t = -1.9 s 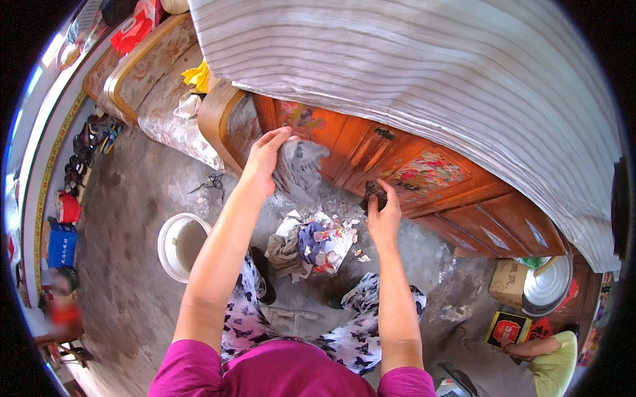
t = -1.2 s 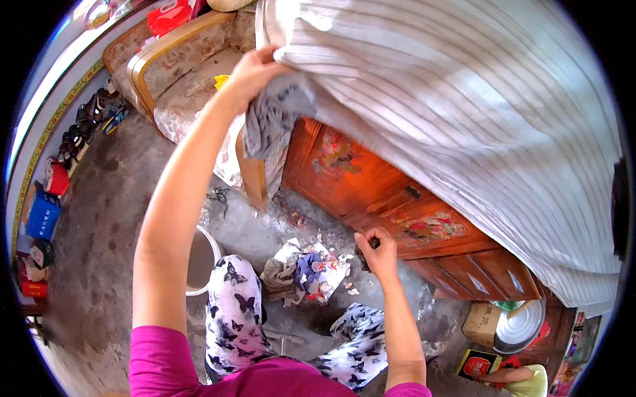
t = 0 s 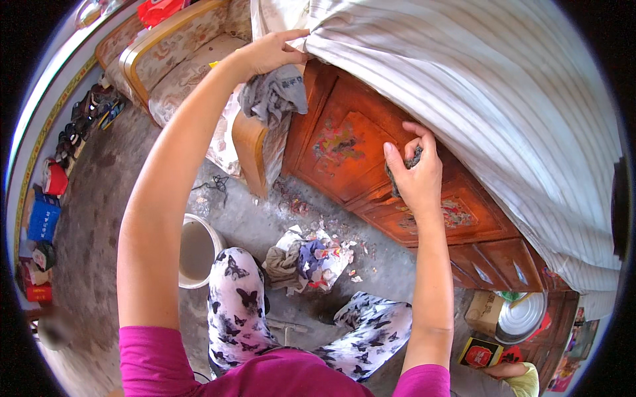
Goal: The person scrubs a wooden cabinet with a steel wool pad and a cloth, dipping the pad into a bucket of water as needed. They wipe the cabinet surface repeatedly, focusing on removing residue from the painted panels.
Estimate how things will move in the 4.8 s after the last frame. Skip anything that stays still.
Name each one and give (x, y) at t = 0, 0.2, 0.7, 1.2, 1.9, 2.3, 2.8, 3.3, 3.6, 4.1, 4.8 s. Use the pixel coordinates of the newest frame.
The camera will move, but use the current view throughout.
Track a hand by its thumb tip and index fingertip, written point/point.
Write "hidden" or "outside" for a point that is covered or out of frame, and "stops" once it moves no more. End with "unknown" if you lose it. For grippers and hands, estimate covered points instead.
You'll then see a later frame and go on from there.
grey cleaning cloth: (273, 95) (303, 100) (289, 95) (282, 68) (291, 98) (289, 101) (287, 129) (309, 181) (327, 265) (332, 242) (332, 242)
steel wool pad: (402, 167) (395, 159) (384, 221) (408, 209) (404, 220) (389, 238) (380, 237) (385, 235) (378, 227) (345, 198) (355, 196)
white striped sheet: (497, 109) (503, 114) (502, 119) (519, 134) (506, 119) (499, 118) (475, 138) stops
left hand: (303, 60)/(306, 33) (313, 61)/(306, 45) (296, 51)/(292, 48) (281, 9)/(279, 0) (310, 49)/(308, 48) (308, 51)/(306, 52) (293, 77)/(293, 81) (313, 142)/(316, 143) (367, 245)/(352, 227) (345, 213)/(350, 185) (346, 213)/(350, 183)
right hand: (390, 149)/(408, 124) (387, 161)/(397, 143) (391, 211)/(390, 199) (401, 195)/(416, 185) (399, 203)/(405, 195) (388, 218)/(393, 214) (378, 220)/(387, 214) (389, 225)/(393, 212) (378, 226)/(385, 212) (357, 183)/(359, 165) (295, 88)/(281, 61)

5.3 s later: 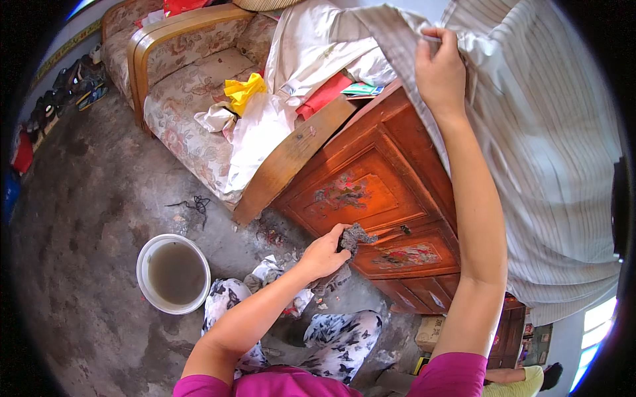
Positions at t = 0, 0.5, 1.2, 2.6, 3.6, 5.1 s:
grey cleaning cloth: (330, 278) (324, 276) (330, 268) (341, 266) (332, 251) (290, 226)
steel wool pad: (355, 238) (349, 237) (347, 232) (358, 232) (336, 209) (315, 232)
white striped sheet: (542, 149) (533, 143) (569, 158) (483, 153) (472, 151) (430, 160)
left hand: (348, 252)/(349, 228) (340, 251)/(340, 226) (339, 241)/(336, 219) (352, 242)/(348, 227) (333, 222)/(331, 195) (218, 205)/(220, 196)
right hand: (417, 39)/(428, 33) (394, 38)/(396, 14) (469, 51)/(483, 37) (332, 122)/(349, 100) (316, 145)/(316, 140) (297, 233)/(300, 211)

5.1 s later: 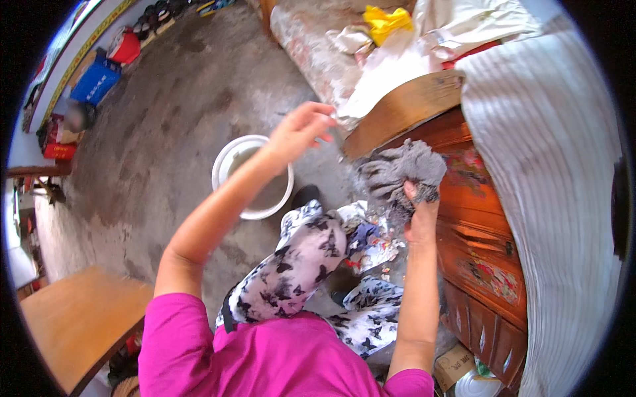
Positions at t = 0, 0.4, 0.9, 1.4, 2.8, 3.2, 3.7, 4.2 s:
grey cleaning cloth: (399, 171) (266, 164) (266, 163) hidden hidden hidden hidden hidden
steel wool pad: (421, 196) (286, 166) (405, 153) (425, 116) (479, 69) (493, 54) (510, 36) (445, 204)
white striped sheet: (556, 189) (556, 189) (556, 189) (556, 189) (616, 216) hidden hidden (585, 231)
small orange and white carton: (439, 44) (439, 44) (439, 44) (443, 44) (398, 22) (480, 44) (505, 79) (499, 67)
left hand: (328, 119)/(334, 113) (271, 167)/(270, 154) (331, 103)/(335, 86) (436, 54)/(423, 30) (386, 30)/(375, 10) (473, 54)/(456, 26) (501, 95)/(498, 67) (472, 70)/(474, 42)
right hand: (402, 186)/(415, 165) (280, 182)/(284, 148) (388, 149)/(398, 121) (410, 104)/(420, 104) (504, 80)/(500, 69) (545, 54)/(545, 55) (530, 37)/(523, 20) (441, 211)/(449, 172)

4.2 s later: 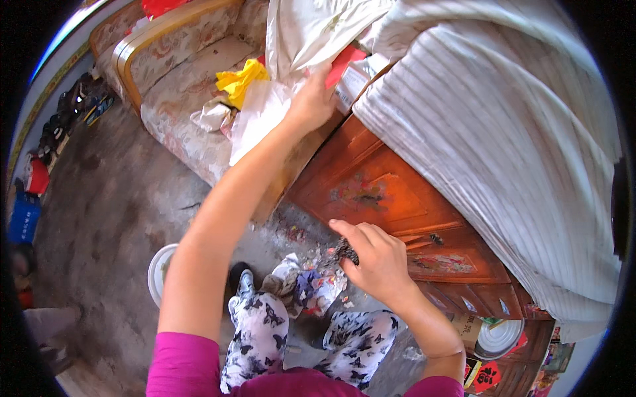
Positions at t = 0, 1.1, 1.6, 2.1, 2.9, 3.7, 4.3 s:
steel wool pad: (346, 251) (320, 262) (399, 201) (373, 191) (366, 193) (392, 181) (374, 200)
small orange and white carton: (358, 79) (358, 104) stops
left hand: (333, 95)/(327, 65) (204, 278)/(207, 281) (203, 306)/(202, 294) (205, 298)/(195, 291) stops
right hand: (347, 257)/(336, 224) (310, 256)/(313, 247) (393, 198)/(409, 191) (367, 204)/(354, 195) (358, 203)/(353, 197) (397, 185)/(396, 175) (378, 205)/(371, 198)

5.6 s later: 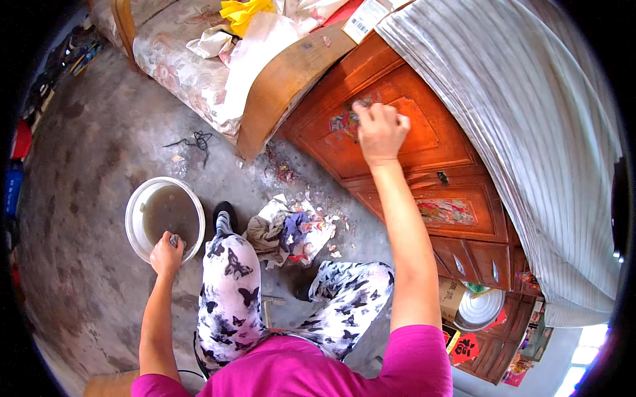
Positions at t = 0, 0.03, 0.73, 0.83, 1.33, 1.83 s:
grey cleaning cloth: (175, 240) (175, 240) (175, 242) (173, 242) (173, 236) (162, 230)
steel wool pad: (360, 111) (355, 115) (391, 104) (395, 96) (388, 100) (358, 185)
left hand: (178, 240)/(170, 241) (178, 240)/(170, 241) (179, 240)/(169, 236) (177, 245)/(165, 234) (178, 243)/(172, 229) (144, 217)/(160, 213)
right hand: (367, 114)/(360, 107) (364, 115)/(356, 108) (399, 114)/(392, 103) (402, 108)/(392, 93) (390, 115)/(381, 103) (353, 185)/(357, 179)

